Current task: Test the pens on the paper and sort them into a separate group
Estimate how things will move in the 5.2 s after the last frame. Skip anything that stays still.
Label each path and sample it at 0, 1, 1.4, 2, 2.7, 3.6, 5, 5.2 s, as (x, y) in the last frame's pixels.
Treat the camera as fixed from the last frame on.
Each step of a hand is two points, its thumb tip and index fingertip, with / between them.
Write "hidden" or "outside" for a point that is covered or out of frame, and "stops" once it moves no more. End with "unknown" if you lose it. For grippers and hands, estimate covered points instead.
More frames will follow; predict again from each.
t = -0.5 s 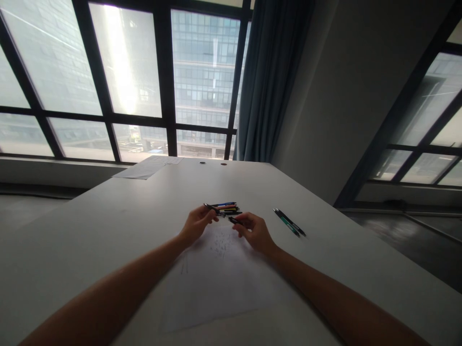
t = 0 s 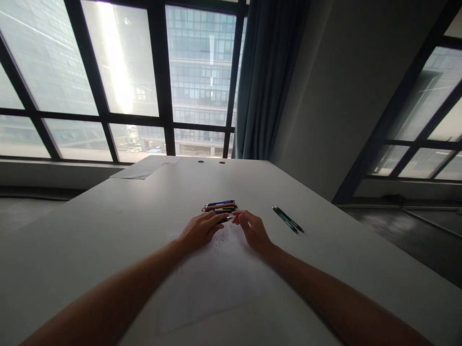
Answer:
black click pen with white label: (215, 219) (214, 224) (214, 224) (214, 224) (212, 225) (208, 225) (212, 234) (210, 231)
left hand: (223, 224)/(228, 215) (223, 227)/(221, 226) (222, 226)/(221, 225) (221, 226)/(220, 224) (220, 228)/(220, 227) (223, 227)/(223, 227) (225, 240)/(226, 239) (223, 235)/(225, 233)
right hand: (240, 215)/(231, 215) (229, 225)/(228, 227) (228, 226)/(230, 223) (231, 226)/(229, 222) (234, 226)/(231, 224) (231, 227)/(231, 226) (245, 219)/(242, 218) (246, 220)/(243, 218)

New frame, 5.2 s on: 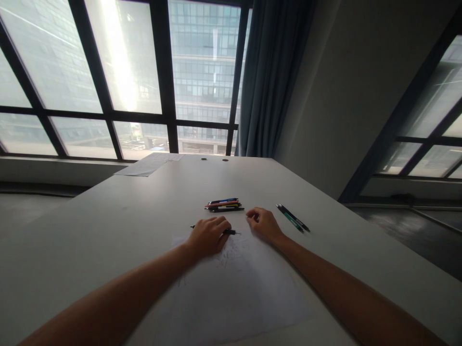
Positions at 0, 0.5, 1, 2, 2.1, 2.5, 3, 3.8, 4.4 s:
black click pen with white label: (214, 230) (212, 227) (211, 227) (208, 225) (209, 225) (199, 222) (198, 220) (202, 217) (213, 220)
thin pen ink refill: hidden hidden hidden (231, 225) (231, 225) (238, 213) (238, 215) (241, 225) (242, 227)
left hand: (227, 233)/(229, 231) (226, 227)/(229, 225) (226, 227)/(228, 226) (230, 226)/(226, 227) (230, 226)/(226, 226) (218, 219)/(223, 216) (221, 217)/(218, 221) (214, 219)/(226, 206) (216, 234)/(233, 227)
right hand: (249, 218)/(246, 217) (238, 225)/(235, 222) (235, 227)/(235, 227) (234, 226)/(232, 227) (234, 225)/(233, 228) (251, 211)/(251, 213) (251, 212)/(250, 217) (247, 228)/(248, 230) (247, 217)/(248, 222)

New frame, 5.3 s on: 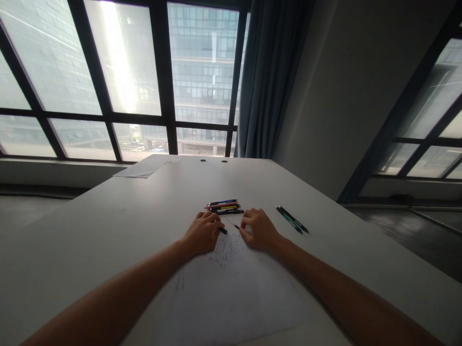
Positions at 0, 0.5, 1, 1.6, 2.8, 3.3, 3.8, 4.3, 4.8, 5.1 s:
black click pen with white label: (215, 222) (207, 216) (206, 215) (207, 218) (208, 224) (208, 223) (209, 225) (210, 225) (211, 222) (214, 223)
thin pen ink refill: (238, 227) (238, 212) (238, 213) (237, 217) (232, 226) (232, 225) hidden hidden hidden hidden
left hand: (219, 231)/(226, 228) (216, 215)/(220, 213) (213, 214)/(217, 212) (217, 220)/(222, 218) (224, 226)/(224, 226) (223, 226)/(224, 227) (225, 227)/(226, 227) (225, 227)/(228, 222) (213, 231)/(229, 213) (215, 226)/(229, 214)
right hand: (241, 230)/(242, 230) (250, 213)/(249, 216) (250, 212)/(249, 216) (243, 218)/(240, 218) (238, 224)/(237, 227) (238, 225)/(237, 228) (235, 226)/(234, 229) (229, 228)/(236, 221) (247, 218)/(245, 220) (242, 216)/(239, 216)

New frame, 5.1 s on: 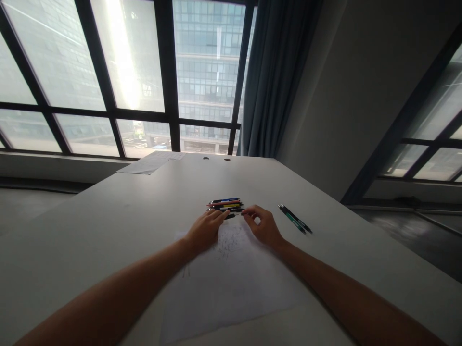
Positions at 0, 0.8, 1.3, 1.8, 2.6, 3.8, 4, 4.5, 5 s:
black click pen with white label: (217, 220) (223, 220) (226, 220) (228, 222) (239, 217) (252, 223) (250, 224) (253, 219) (263, 214)
left hand: (218, 223)/(232, 212) (221, 224)/(233, 214) (226, 224)/(232, 217) (226, 225)/(232, 219) (227, 221)/(227, 216) (231, 233)/(227, 232) (230, 233)/(227, 233) (228, 231)/(227, 234) (235, 244)/(235, 232)
right hand: (245, 214)/(242, 214) (241, 217)/(239, 218) (240, 221)/(240, 222) (239, 221)/(241, 223) (250, 210)/(251, 224) (231, 241)/(246, 235) (230, 244)/(242, 235) (233, 235)/(246, 227) (247, 215)/(249, 221)

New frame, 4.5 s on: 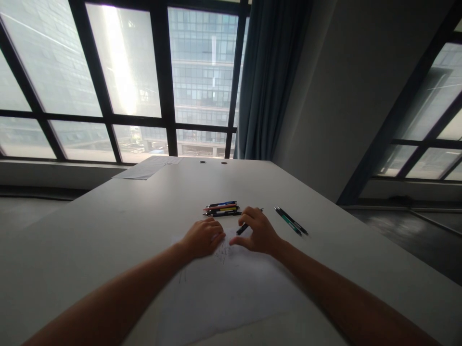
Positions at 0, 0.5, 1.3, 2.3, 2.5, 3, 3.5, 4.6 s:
black click pen with white label: (249, 222) (259, 218) (256, 225) (234, 225) (248, 216) (297, 216) (298, 218) (298, 222)
black pen with gray grip: (222, 214) (222, 214) (222, 214) (222, 214) (222, 214) (222, 214) (222, 214) (232, 217)
scribbled white paper sheet: (226, 275) (232, 272) (233, 266) stops
left hand: (225, 235)/(224, 239) (232, 248)/(232, 236) (231, 265)/(236, 232) (232, 247)/(237, 238) (228, 238)/(241, 231) (223, 236)/(224, 235) (216, 224)/(217, 221) (217, 219)/(214, 224)
right hand: (229, 239)/(243, 231) (242, 219)/(246, 224) (239, 243)/(240, 241) (234, 217)/(235, 206) (247, 204)/(247, 192) (294, 215)/(290, 209) (286, 207)/(285, 204) (248, 215)/(246, 217)

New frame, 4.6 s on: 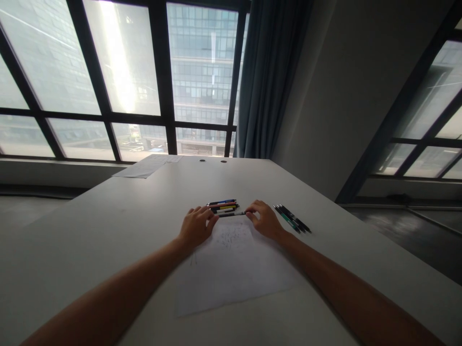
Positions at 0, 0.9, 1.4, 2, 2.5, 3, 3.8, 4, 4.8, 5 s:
black pen with gray grip: (231, 214) (216, 209) (224, 223) (229, 217) (228, 222) (230, 216) (220, 223) (220, 224) (216, 223) (215, 222)
left hand: (217, 217)/(214, 222) (218, 214)/(221, 208) (224, 226)/(227, 220) (219, 220)/(219, 216) (227, 228)/(224, 221) (218, 216)/(218, 210) (221, 225)/(223, 223) (221, 225)/(224, 223) (219, 224)/(221, 223) (218, 223)/(219, 223)
right hand: (247, 213)/(245, 215) (239, 215)/(238, 215) (237, 219)/(237, 222) (242, 219)/(242, 218) (240, 220)/(235, 220) (241, 217)/(243, 224) (231, 225)/(231, 220) (232, 224)/(234, 223) (238, 220)/(237, 219) (243, 217)/(240, 214)

